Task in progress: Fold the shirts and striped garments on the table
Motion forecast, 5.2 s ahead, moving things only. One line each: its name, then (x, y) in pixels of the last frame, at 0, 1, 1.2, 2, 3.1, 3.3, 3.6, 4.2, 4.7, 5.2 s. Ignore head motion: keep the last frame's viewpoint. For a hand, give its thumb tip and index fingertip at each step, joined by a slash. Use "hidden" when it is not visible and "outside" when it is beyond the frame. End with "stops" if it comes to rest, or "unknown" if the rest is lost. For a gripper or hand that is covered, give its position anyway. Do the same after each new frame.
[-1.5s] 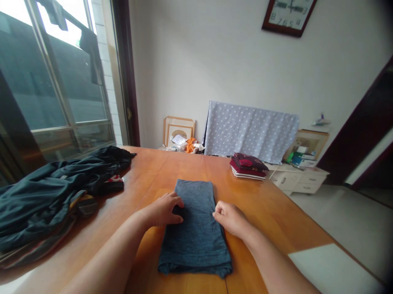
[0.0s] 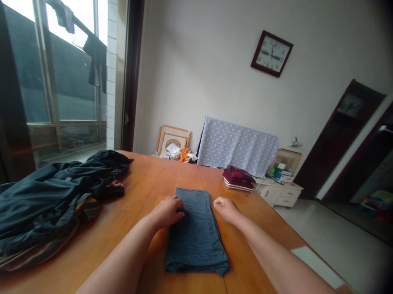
blue-gray shirt: (195, 229) (195, 229) (194, 224) (194, 225) (196, 235) (196, 236) (197, 239) (198, 242) (203, 240) (203, 240)
left hand: (182, 216)/(184, 211) (184, 221)/(188, 214) (184, 221)/(188, 213) (184, 221)/(188, 213) (177, 214)/(183, 213) (178, 211)/(183, 211) (174, 229)/(180, 225) (173, 266)/(181, 260) (190, 247)/(183, 251) (206, 246)/(199, 224)
right hand: (216, 207)/(214, 209) (202, 191)/(201, 190) (200, 195)/(197, 190) (198, 195)/(197, 194) (210, 221)/(206, 216) (212, 216)/(208, 212) (218, 236)/(213, 233) (229, 263)/(220, 260) (238, 257)/(231, 256) (237, 233)/(232, 233)

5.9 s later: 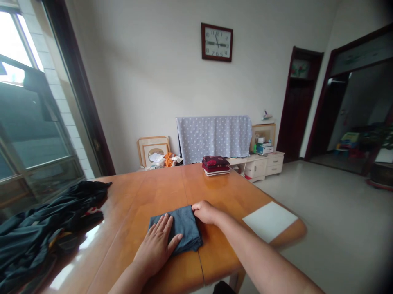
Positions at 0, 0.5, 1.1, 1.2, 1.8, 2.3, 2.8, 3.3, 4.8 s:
left hand: (180, 238)/(173, 218) (180, 238)/(174, 218) (182, 239)/(174, 220) (182, 239)/(173, 220) (181, 238)/(173, 219) (181, 240)/(174, 220) (144, 226)/(147, 219) (151, 259)/(154, 249) (180, 230)/(175, 216)
right hand: (196, 215)/(191, 219) (195, 210)/(191, 211) (172, 220)/(178, 208) (174, 221)/(181, 209) (178, 222)/(185, 208) (183, 223)/(190, 209) (201, 223)/(207, 213) (203, 228)/(207, 214) (181, 221)/(186, 208)

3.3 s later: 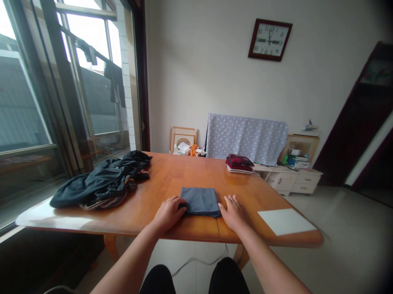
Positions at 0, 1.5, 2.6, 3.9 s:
left hand: (185, 207)/(187, 204) (204, 199)/(201, 190) (205, 202)/(203, 190) (180, 212)/(185, 203)
right hand: (221, 205)/(226, 197) (205, 195)/(209, 188) (197, 190)/(203, 187) (219, 209)/(215, 202)

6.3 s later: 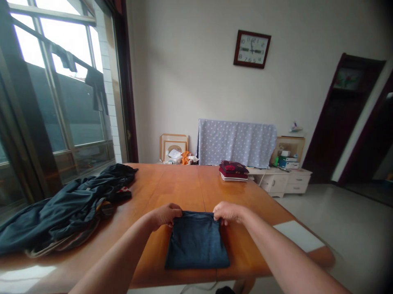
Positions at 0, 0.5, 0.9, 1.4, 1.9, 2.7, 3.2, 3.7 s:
left hand: (182, 217)/(183, 219) (179, 203)/(178, 205) (195, 226)/(197, 217) (196, 228)/(195, 214) (167, 236)/(168, 226) (171, 224)/(179, 220) (176, 222)/(182, 220) (175, 221)/(182, 218)
right hand: (218, 220)/(217, 221) (220, 205)/(218, 209) (207, 220)/(204, 211) (206, 221)/(206, 211) (227, 229)/(224, 224) (185, 263)/(181, 259) (171, 264)/(172, 270) (174, 276)/(171, 272)

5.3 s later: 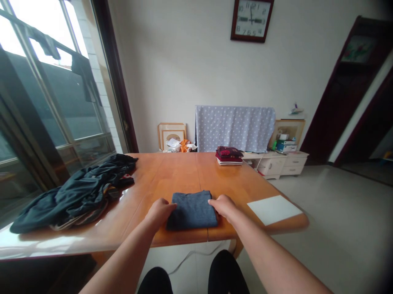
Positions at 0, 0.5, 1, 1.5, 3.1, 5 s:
blue-gray shirt: (193, 211) (192, 210) (192, 210) (201, 194) (229, 148) (229, 149)
left hand: (175, 206)/(170, 210) (178, 210)/(174, 208) (179, 206)/(177, 206) (189, 189)/(186, 179) (223, 146)/(221, 142) (227, 150)/(227, 149)
right hand: (209, 203)/(214, 207) (207, 208)/(209, 205) (205, 202)/(207, 203) (216, 187)/(219, 189) (236, 144)/(238, 144) (233, 148)/(232, 146)

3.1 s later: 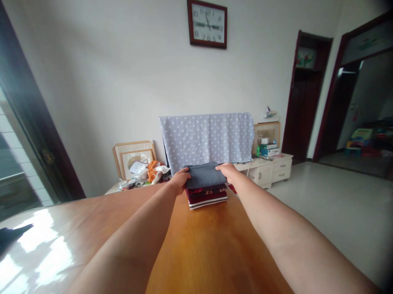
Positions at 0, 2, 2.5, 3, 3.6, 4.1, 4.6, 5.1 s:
left hand: (193, 177)/(190, 169) (201, 183)/(201, 180) (175, 193)/(177, 195) (131, 255)/(138, 254) outside outside outside outside
right hand: (215, 169)/(217, 168) (210, 176)/(209, 173) (235, 180)/(232, 185) (213, 220)/(214, 228) outside outside outside unknown

